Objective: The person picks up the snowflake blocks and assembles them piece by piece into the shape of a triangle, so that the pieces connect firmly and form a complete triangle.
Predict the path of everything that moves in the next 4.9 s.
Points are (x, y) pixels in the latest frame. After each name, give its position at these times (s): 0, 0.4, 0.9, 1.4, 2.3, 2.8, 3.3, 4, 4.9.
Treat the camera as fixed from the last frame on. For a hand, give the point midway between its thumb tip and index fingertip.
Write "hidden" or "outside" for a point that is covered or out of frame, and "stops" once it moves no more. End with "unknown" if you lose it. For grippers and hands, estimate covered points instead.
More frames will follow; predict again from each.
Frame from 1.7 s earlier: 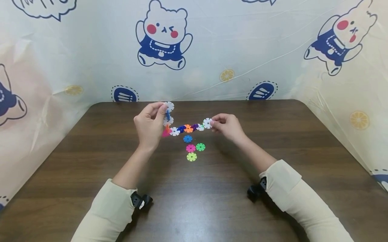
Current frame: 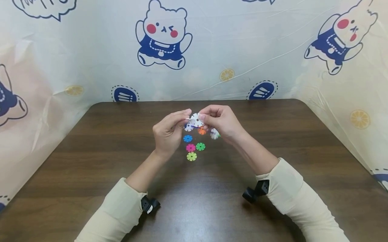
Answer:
multicolored chain of snowflake blocks: (196, 129) (197, 130) (189, 124) (183, 118) (186, 118) (185, 119) (183, 120) (191, 126) (198, 134)
white snowflake block: (196, 120) (200, 119) (191, 113) (184, 108) (184, 107) (184, 107) (182, 108) (190, 113) (192, 117)
green snowflake block: (201, 147) (201, 147) (201, 147) (201, 147) (201, 146) (200, 145) (200, 134) (205, 114) (203, 115)
left hand: (184, 116) (186, 117) (177, 112) (171, 108) (171, 106) (170, 106) (168, 107) (176, 111) (180, 116)
right hand: (193, 117) (195, 116) (196, 119) (198, 142) (196, 147) (196, 145) (197, 134) (203, 115) (200, 117)

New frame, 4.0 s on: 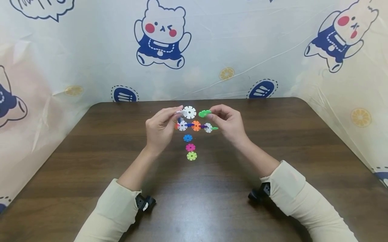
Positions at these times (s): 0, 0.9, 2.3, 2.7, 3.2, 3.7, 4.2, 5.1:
multicolored chain of snowflake blocks: (190, 126) (197, 134) (176, 122) (172, 123) (174, 124) (174, 125) (175, 125) (180, 126)
white snowflake block: (189, 112) (192, 117) (168, 110) (164, 110) (166, 111) (166, 111) (167, 112) (173, 115)
green snowflake block: (204, 114) (202, 115) (176, 106) (171, 105) (173, 106) (173, 107) (175, 106) (182, 111)
yellow snowflake block: (192, 156) (192, 156) (192, 156) (192, 156) (191, 156) (192, 156) (193, 156) (200, 128)
left hand: (175, 111) (179, 116) (169, 107) (164, 106) (166, 107) (166, 108) (167, 108) (174, 113)
right hand: (202, 114) (200, 116) (188, 131) (188, 152) (187, 156) (189, 158) (188, 157) (199, 128)

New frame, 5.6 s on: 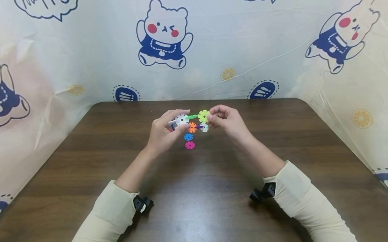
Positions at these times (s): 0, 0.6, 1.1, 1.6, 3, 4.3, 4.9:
multicolored chain of snowflake blocks: (189, 128) (191, 129) (192, 135) (191, 126) (176, 121) (177, 124) (183, 129)
white snowflake block: (182, 120) (185, 122) (187, 124) (184, 121) (167, 111) (169, 113) (177, 119)
green snowflake block: (192, 117) (194, 119) (194, 121) (192, 117) (176, 106) (177, 109) (186, 115)
yellow snowflake block: (204, 116) (204, 114) (203, 117) (200, 115) (183, 102) (185, 105) (194, 113)
pink snowflake block: (190, 145) (190, 145) (190, 145) (190, 145) (189, 145) (197, 127) (207, 110)
left hand: (184, 119) (185, 121) (188, 124) (186, 120) (169, 107) (171, 110) (180, 117)
right hand: (202, 116) (202, 115) (200, 115) (198, 114) (184, 145) (194, 126) (206, 109)

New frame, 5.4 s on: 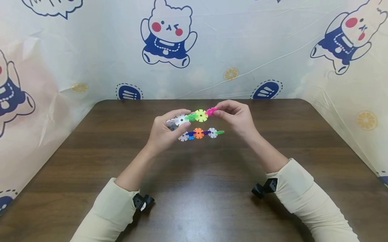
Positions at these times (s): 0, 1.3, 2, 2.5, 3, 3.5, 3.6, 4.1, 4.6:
multicolored chain of snowflake blocks: (192, 134) (191, 136) (193, 140) (176, 131) (163, 122) (166, 124) (166, 124) (170, 127) (180, 135)
green snowflake block: (192, 117) (188, 115) (180, 121) (161, 116) (145, 109) (148, 110) (148, 110) (155, 112) (170, 119)
yellow snowflake block: (201, 116) (197, 113) (189, 118) (170, 111) (151, 103) (153, 104) (154, 105) (160, 107) (176, 115)
pink snowflake block: (212, 111) (207, 109) (197, 114) (177, 105) (155, 95) (158, 96) (158, 97) (164, 100) (182, 109)
blue snowflake block: (191, 138) (191, 138) (191, 138) (191, 138) (189, 136) (190, 136) (191, 135) (196, 131) (200, 110)
left hand: (184, 118) (181, 114) (190, 118) (170, 110) (151, 100) (153, 101) (154, 101) (160, 104) (177, 114)
right hand: (209, 111) (204, 109) (195, 113) (193, 117) (185, 135) (185, 135) (186, 135) (191, 129) (199, 110)

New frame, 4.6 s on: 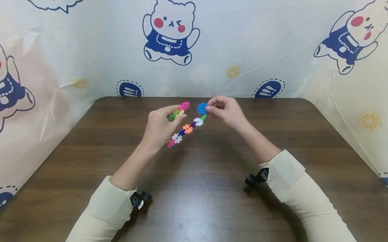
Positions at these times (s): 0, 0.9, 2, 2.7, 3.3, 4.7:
multicolored chain of snowflake blocks: (182, 133) (194, 121) (200, 122) (199, 122) (200, 125) (190, 129)
green snowflake block: (172, 117) (185, 123) hidden hidden hidden hidden
yellow snowflake block: (178, 113) (189, 119) hidden hidden hidden hidden
pink snowflake block: (184, 107) (197, 113) (197, 119) (196, 119) hidden (195, 115)
left hand: (179, 112) (189, 118) (190, 123) (189, 122) (188, 126) (182, 123)

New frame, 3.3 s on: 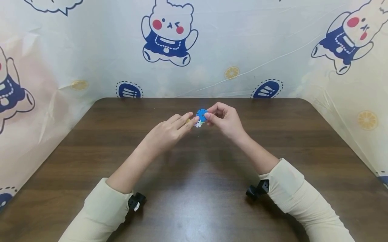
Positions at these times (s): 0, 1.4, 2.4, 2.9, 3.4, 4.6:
multicolored chain of snowflake blocks: (198, 125) (189, 129) (192, 132) (188, 130) (196, 124) (207, 127)
green snowflake block: hidden hidden hidden hidden (168, 116) (175, 120)
yellow snowflake block: hidden hidden hidden (184, 119) (173, 110) (173, 108)
pink snowflake block: hidden (193, 116) (196, 118) (188, 111) (177, 101) (173, 100)
blue snowflake block: (202, 115) (199, 114) (202, 116) (195, 106) (182, 93) (175, 89)
left hand: (186, 126) (181, 124) (186, 126) (183, 116) (172, 105) (170, 102)
right hand: (200, 115) (198, 113) (199, 116) (209, 111) (217, 113) (216, 99)

